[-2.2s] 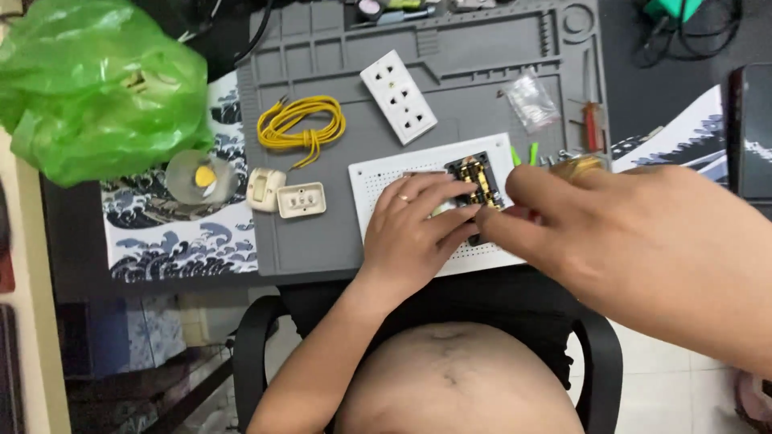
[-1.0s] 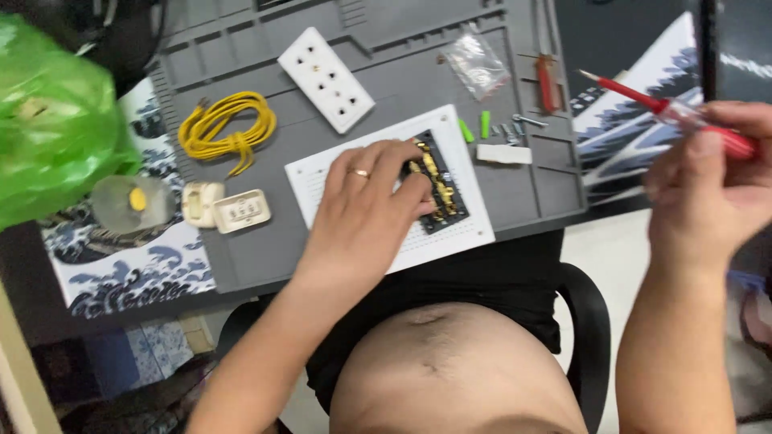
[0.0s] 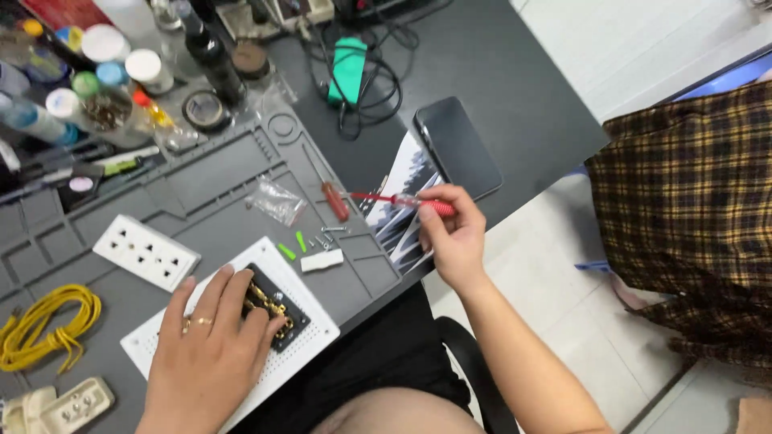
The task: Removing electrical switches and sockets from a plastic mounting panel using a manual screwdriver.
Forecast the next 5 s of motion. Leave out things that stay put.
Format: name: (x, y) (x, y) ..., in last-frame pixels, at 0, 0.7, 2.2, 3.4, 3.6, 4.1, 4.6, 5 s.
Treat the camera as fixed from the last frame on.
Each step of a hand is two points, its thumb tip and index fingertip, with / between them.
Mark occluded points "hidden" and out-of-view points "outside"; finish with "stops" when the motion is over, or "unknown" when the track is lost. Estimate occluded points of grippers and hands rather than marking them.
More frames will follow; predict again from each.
red tester screwdriver with clear neck: (405, 201) (415, 195) (410, 195) (430, 212) (391, 265) (305, 279) (282, 289) (283, 285)
left hand: (281, 318)/(250, 333) (289, 316)/(253, 302) (278, 297)/(249, 319) (186, 403)/(172, 379) (191, 409)/(174, 361) (194, 415)/(182, 374) (189, 400)/(180, 374) (183, 400)/(179, 374)
right hand: (423, 205)/(424, 198) (430, 201)/(438, 192) (425, 201)/(432, 192) (453, 209)/(449, 200) (400, 276)/(401, 247) (329, 291)/(312, 262) (296, 295)/(289, 275) (306, 301)/(288, 273)

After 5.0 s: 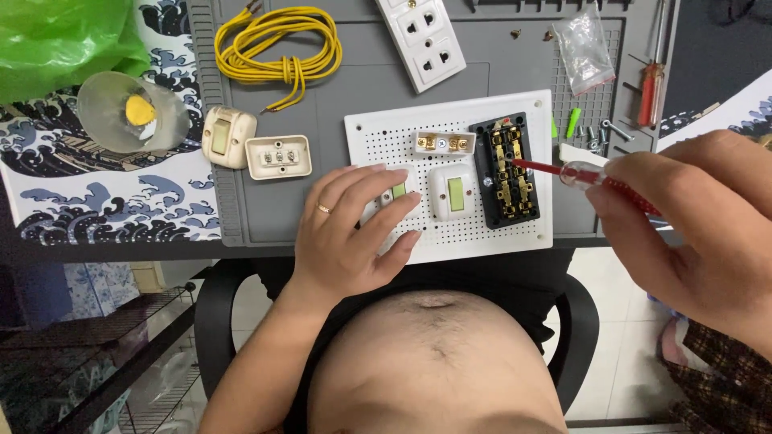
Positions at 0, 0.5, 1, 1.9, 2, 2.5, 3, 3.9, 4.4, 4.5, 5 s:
red tester screwdriver with clear neck: (584, 176) (563, 176) (556, 166) (570, 170) (559, 175) (551, 164) (553, 160) (551, 166) (551, 167) (541, 169) (539, 170)
left hand: (414, 229)/(415, 199) (416, 228)/(417, 202) (413, 228)/(416, 203) (413, 226)/(413, 203) (412, 225)/(413, 202) (409, 225)/(412, 202) (411, 227)/(413, 203) (410, 226)/(414, 204) (409, 225)/(413, 204) (412, 227)/(416, 207) (489, 171)/(488, 161)
right hand: (607, 212)/(606, 167) (570, 175)/(605, 181) (535, 193)/(588, 142) (570, 167)/(649, 198) (558, 176)/(628, 203) (578, 178)/(556, 150) (616, 133)/(568, 155) (548, 183)/(591, 169) (553, 174)/(569, 152) (573, 166)/(553, 153) (557, 183)/(561, 147)

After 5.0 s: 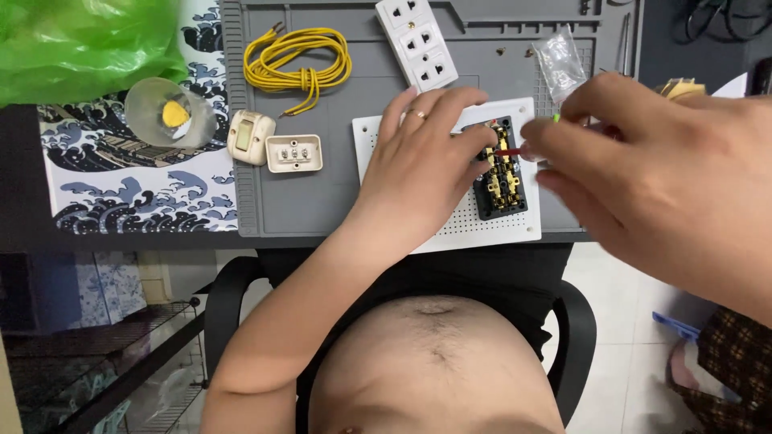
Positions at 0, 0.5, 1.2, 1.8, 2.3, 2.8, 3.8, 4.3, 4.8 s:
red tester screwdriver with clear neck: (522, 152) (536, 153) (736, 135) (735, 140) (636, 175) (601, 159) (573, 145) (562, 153) (555, 159)
left hand: (481, 161)/(480, 152) (496, 158)/(492, 157) (517, 145)/(495, 145) (504, 18)/(487, 25) (517, 214)/(509, 139) (457, 232)/(458, 179) (438, 252)/(443, 171) (437, 248)/(437, 173) (438, 246)/(436, 173)
right hand: (539, 163)/(540, 130) (594, 137)/(565, 141) (756, 160)/(761, 145) (751, 163)/(754, 148) (656, 175)/(667, 164) (614, 175)/(627, 148) (585, 147)/(585, 132) (573, 156)/(577, 144) (544, 150)/(609, 170)

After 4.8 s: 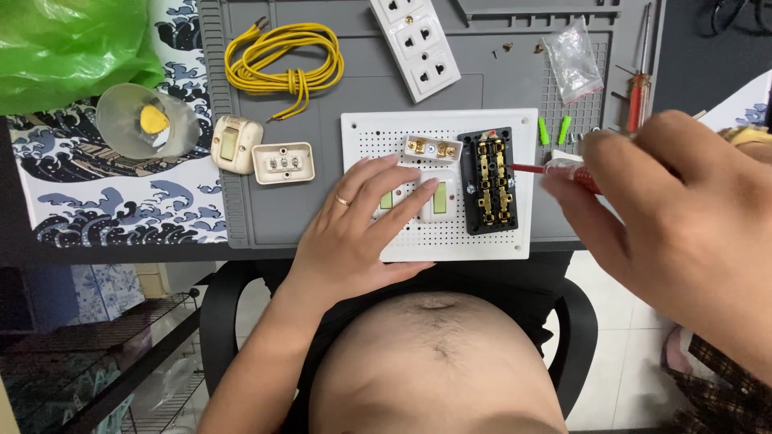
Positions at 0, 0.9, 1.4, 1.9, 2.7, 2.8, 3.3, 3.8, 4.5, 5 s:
red tester screwdriver with clear neck: (562, 172) (546, 168) (550, 166) (554, 169) (581, 157) (575, 163) (565, 167) (550, 171) (558, 171) (549, 170)
right hand: (550, 162)/(620, 187) (541, 190)/(553, 156) (554, 164)/(594, 171) (581, 160)/(566, 161) (599, 168)/(610, 145) (598, 168)/(603, 151) (588, 171)/(590, 155) (583, 160)/(557, 165) (561, 176)/(589, 164) (542, 182)/(579, 156)

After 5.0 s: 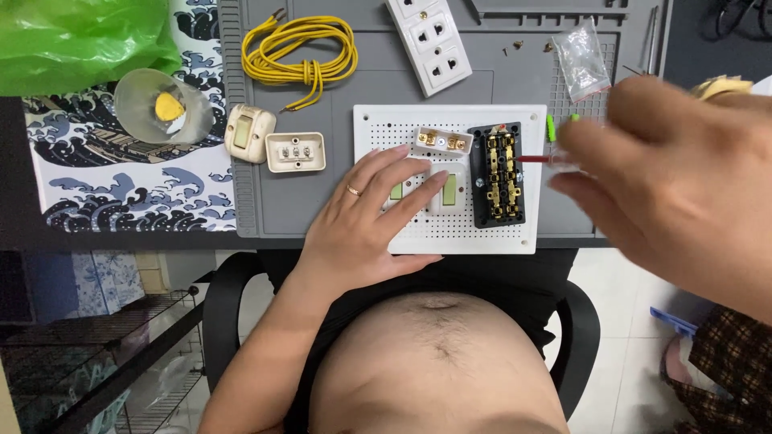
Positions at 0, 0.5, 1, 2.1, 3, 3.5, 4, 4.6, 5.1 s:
red tester screwdriver with clear neck: (557, 159) (567, 153) (553, 155) hidden outside (743, 121) (742, 120) stops
left hand: (445, 250)/(444, 176) (444, 251)/(444, 176) (453, 275)/(446, 176) (507, 158)/(526, 151) (534, 143)/(512, 142) (544, 141)/(521, 147) (550, 123)/(522, 145) (525, 73)/(512, 62) (495, 11)/(501, 12)
right hand: (550, 171)/(588, 146) (562, 151)/(618, 140) (576, 161)/(567, 135) (618, 182)/(587, 169) outside outside/(759, 122) outside/(758, 122) stops

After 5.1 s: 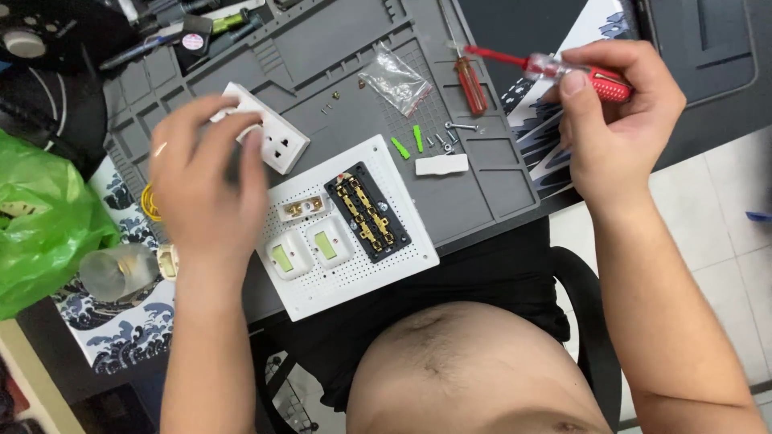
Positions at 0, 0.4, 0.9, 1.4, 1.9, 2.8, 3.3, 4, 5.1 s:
red tester screwdriver with clear neck: (548, 69) (570, 33) (561, 118) (477, 220) (486, 210) (379, 248) (371, 246) (342, 261) (333, 270)
left hand: (247, 126)/(257, 121) (228, 274)/(217, 258) (264, 301)/(247, 268) (258, 292)/(250, 266) (257, 289)/(248, 265) (257, 289)/(250, 266) (258, 286)/(249, 266) (253, 290)/(249, 267) (360, 243)/(346, 243)
right hand: (572, 70)/(573, 59) (580, 48)/(583, 25) (598, 137)/(594, 113) (486, 237)/(498, 211) (500, 245)/(511, 188) (401, 275)/(395, 253) (385, 247)/(381, 248) (365, 281)/(339, 249) (375, 260)/(338, 267)

